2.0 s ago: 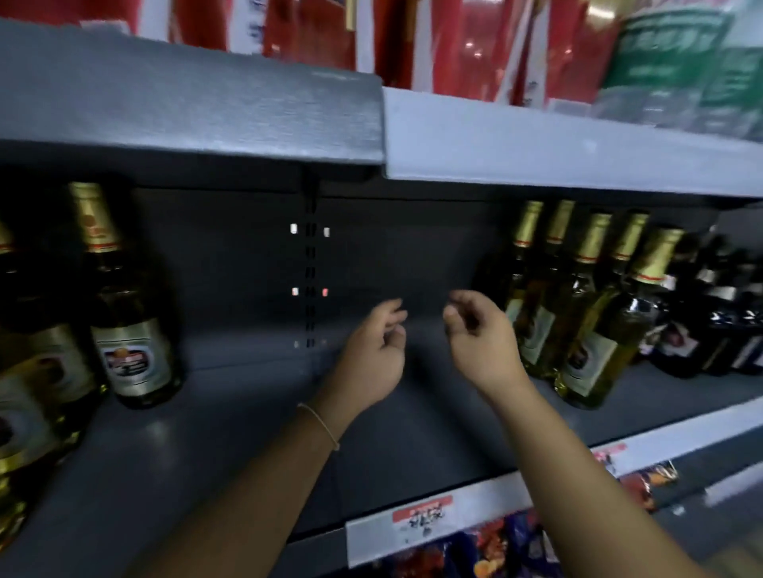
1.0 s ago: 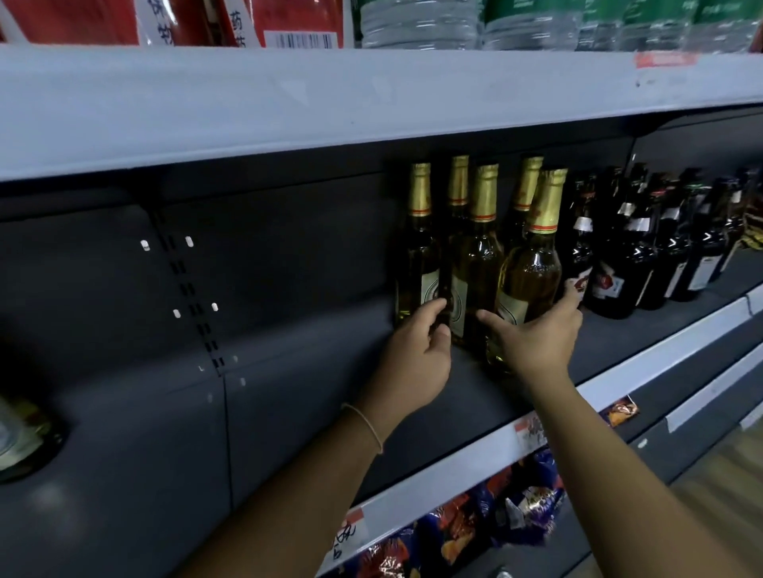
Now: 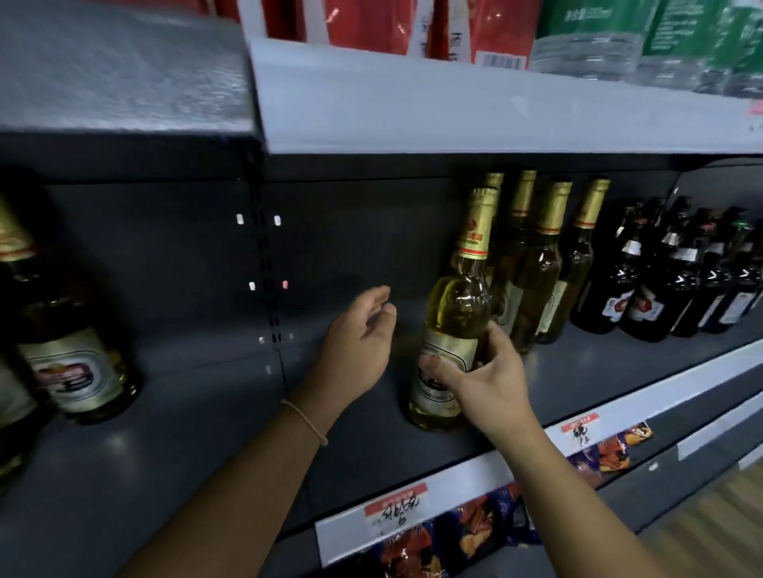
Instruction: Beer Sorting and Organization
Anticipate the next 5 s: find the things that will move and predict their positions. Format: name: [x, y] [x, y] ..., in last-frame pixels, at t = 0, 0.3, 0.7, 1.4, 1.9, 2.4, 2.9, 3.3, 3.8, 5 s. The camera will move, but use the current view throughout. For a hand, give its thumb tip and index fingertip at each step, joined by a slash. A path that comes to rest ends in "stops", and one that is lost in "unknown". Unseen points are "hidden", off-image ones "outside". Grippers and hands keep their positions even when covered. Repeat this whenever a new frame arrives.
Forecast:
gold-foil beer bottle: [455, 322] [367, 324] [235, 347] [50, 372] [33, 367] [41, 362] [37, 364] [32, 363] [12, 368] [12, 368]
left hand: [389, 305]/[389, 285] [299, 310]/[304, 292] [155, 326]/[174, 306] outside [13, 515]/outside [38, 529]/[35, 442] [39, 522]/[22, 438] [29, 529]/[14, 443] [21, 528]/outside [433, 272]/[424, 249]
right hand: [423, 360]/[452, 322] [338, 372]/[364, 328] [205, 415]/[249, 345] [34, 462]/[66, 371] [64, 457]/[61, 394] [74, 457]/[78, 398] [71, 455]/[88, 395] [62, 457]/[84, 394] [70, 445]/[102, 374] [465, 239]/[484, 228]

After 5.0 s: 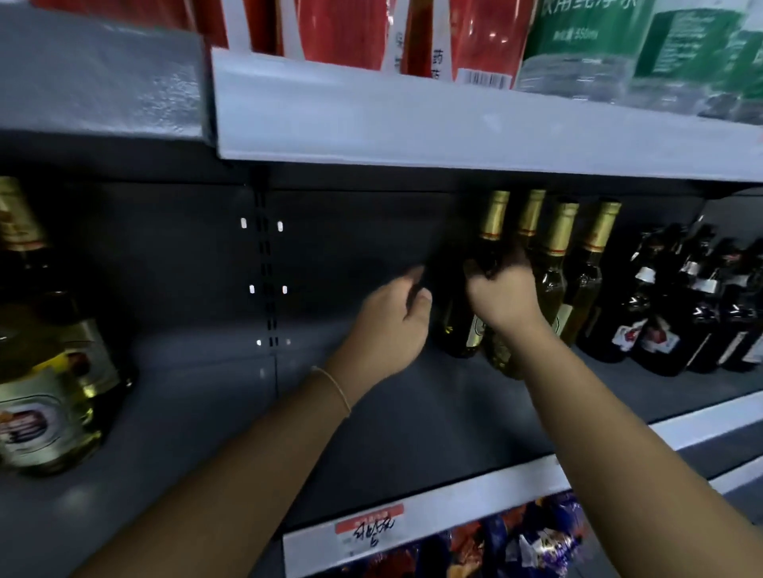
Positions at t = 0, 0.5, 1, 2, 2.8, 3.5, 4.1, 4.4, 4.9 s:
gold-foil beer bottle: [472, 286] [475, 285] [441, 298] [137, 377] outside outside [5, 398] [1, 396] outside
left hand: [424, 287]/[420, 263] [416, 296]/[410, 273] [392, 327]/[388, 294] [184, 448]/[153, 394] outside [4, 539]/outside outside outside outside
right hand: [463, 256]/[485, 245] [465, 249]/[493, 233] [424, 244]/[439, 239] [74, 295]/[139, 285] outside outside/[4, 424] [33, 529]/[57, 454] [35, 526]/[58, 452] [30, 533]/[58, 454]

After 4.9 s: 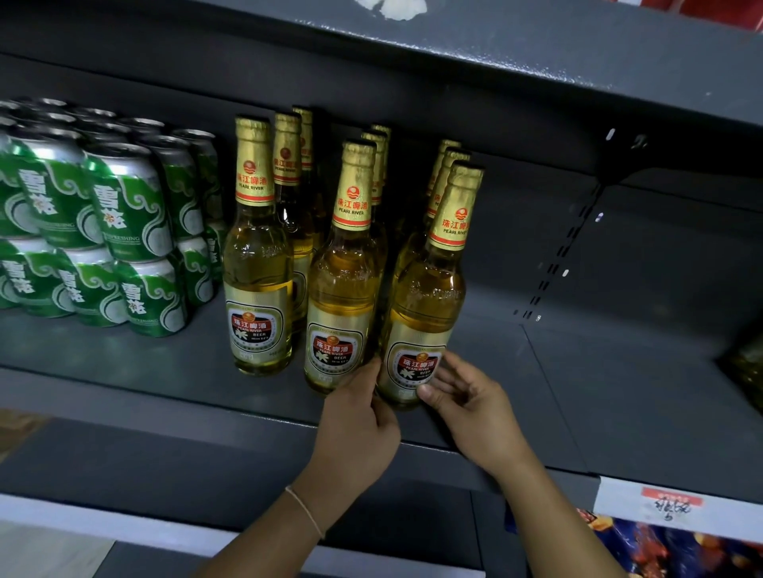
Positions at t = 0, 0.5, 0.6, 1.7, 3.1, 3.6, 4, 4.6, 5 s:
gold-foil beer bottle: hidden hidden hidden outside [665, 334] [561, 297] [516, 274] [483, 260] [481, 257]
left hand: [377, 398]/[384, 349] [415, 410]/[426, 358] [442, 399]/[456, 357] outside [678, 398]/[643, 345] [576, 356]/[547, 318] [532, 328]/[499, 297] [484, 345]/[459, 304] [482, 346]/[448, 301]
right hand: [423, 397]/[430, 350] [440, 378]/[443, 350] [457, 374]/[462, 348] outside [692, 279]/[704, 252] [566, 322]/[569, 283] [508, 293]/[519, 273] [480, 261]/[490, 240] [479, 262]/[492, 243]

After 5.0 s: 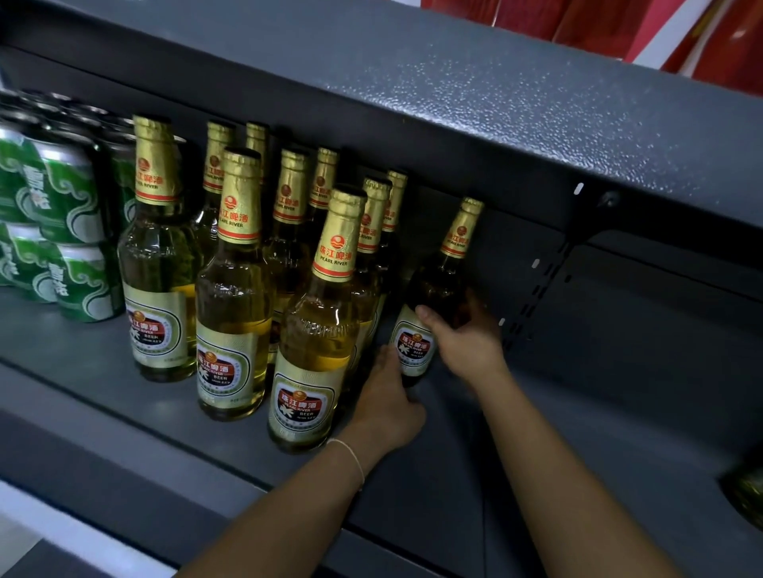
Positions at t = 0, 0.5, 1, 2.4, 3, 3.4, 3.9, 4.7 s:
gold-foil beer bottle: hidden hidden hidden outside outside outside [629, 423] [437, 349]
left hand: [413, 398]/[391, 342] [412, 398]/[391, 339] [422, 397]/[416, 349] outside outside outside [604, 530]/[581, 463] [423, 436]/[413, 388]
right hand: [419, 304]/[446, 287] [418, 305]/[439, 291] [450, 337]/[475, 317] outside outside outside [619, 445]/[634, 399] [414, 387]/[446, 329]

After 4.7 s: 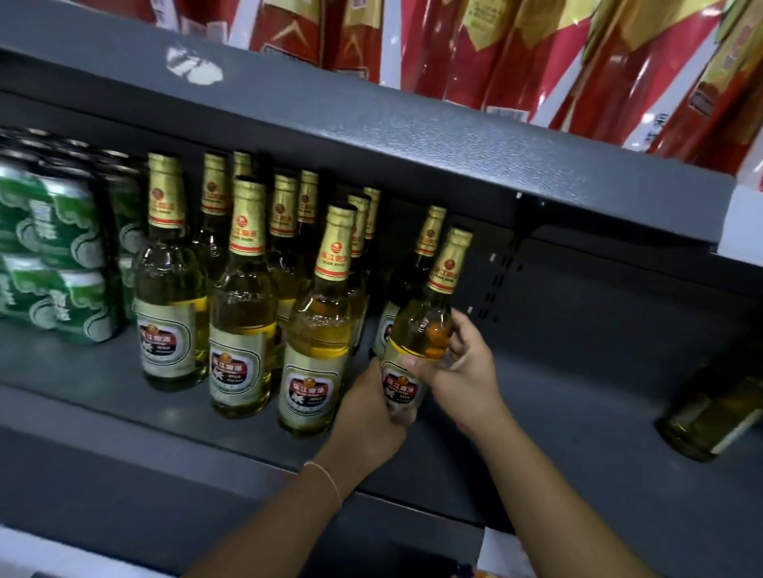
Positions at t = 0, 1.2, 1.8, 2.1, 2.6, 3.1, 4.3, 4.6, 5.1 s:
gold-foil beer bottle: [421, 334] [403, 320] [405, 317] [404, 317] [398, 312] stops
gold-foil beer bottle: [719, 403] [719, 403] [719, 403] [719, 403] [719, 403] [719, 403] [684, 387] [652, 392] [530, 374]
left hand: [415, 409]/[403, 370] [376, 419]/[365, 360] [379, 420]/[371, 360] [381, 419]/[367, 358] [488, 385]/[497, 340] [690, 391]/[687, 361] [649, 438]/[623, 398] [663, 474]/[620, 422] [522, 460]/[499, 410]
right hand: [405, 366]/[427, 316] [391, 389]/[401, 358] [395, 387]/[405, 355] [394, 383]/[402, 355] [564, 365]/[566, 353] [762, 399]/outside [662, 416]/[671, 398] [627, 415]/[634, 392] [492, 401]/[509, 378]

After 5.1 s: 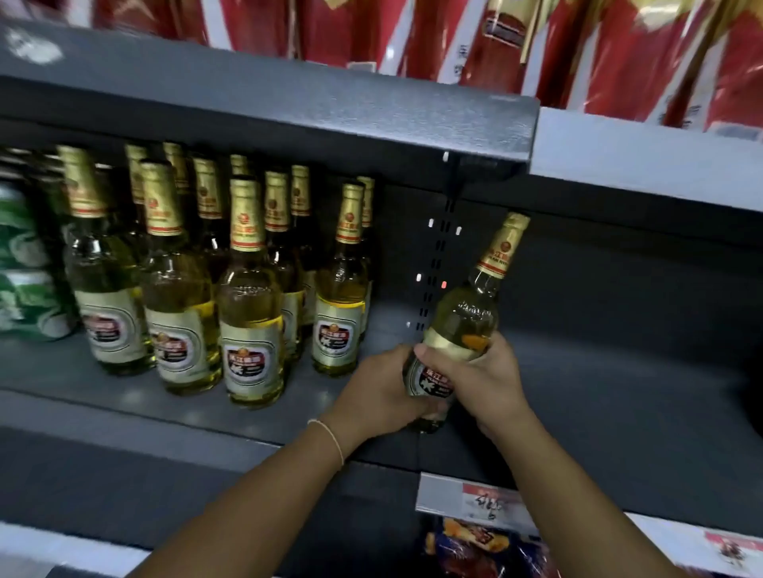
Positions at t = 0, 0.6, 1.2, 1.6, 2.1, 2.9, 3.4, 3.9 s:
gold-foil beer bottle: [459, 328] [325, 316] [319, 314] [319, 309] [322, 310] [316, 309] [318, 312] hidden
left hand: [448, 406]/[430, 363] [339, 394]/[335, 358] [332, 402]/[327, 352] [323, 400]/[300, 350] [319, 399]/[292, 353] [306, 417]/[303, 386] [439, 378]/[445, 339] [719, 365]/[719, 325]
right hand: [415, 354]/[442, 335] [302, 353]/[346, 322] [334, 378]/[347, 343] [328, 386]/[337, 355] [326, 394]/[340, 356] [331, 373]/[343, 347] [489, 366]/[485, 354] outside

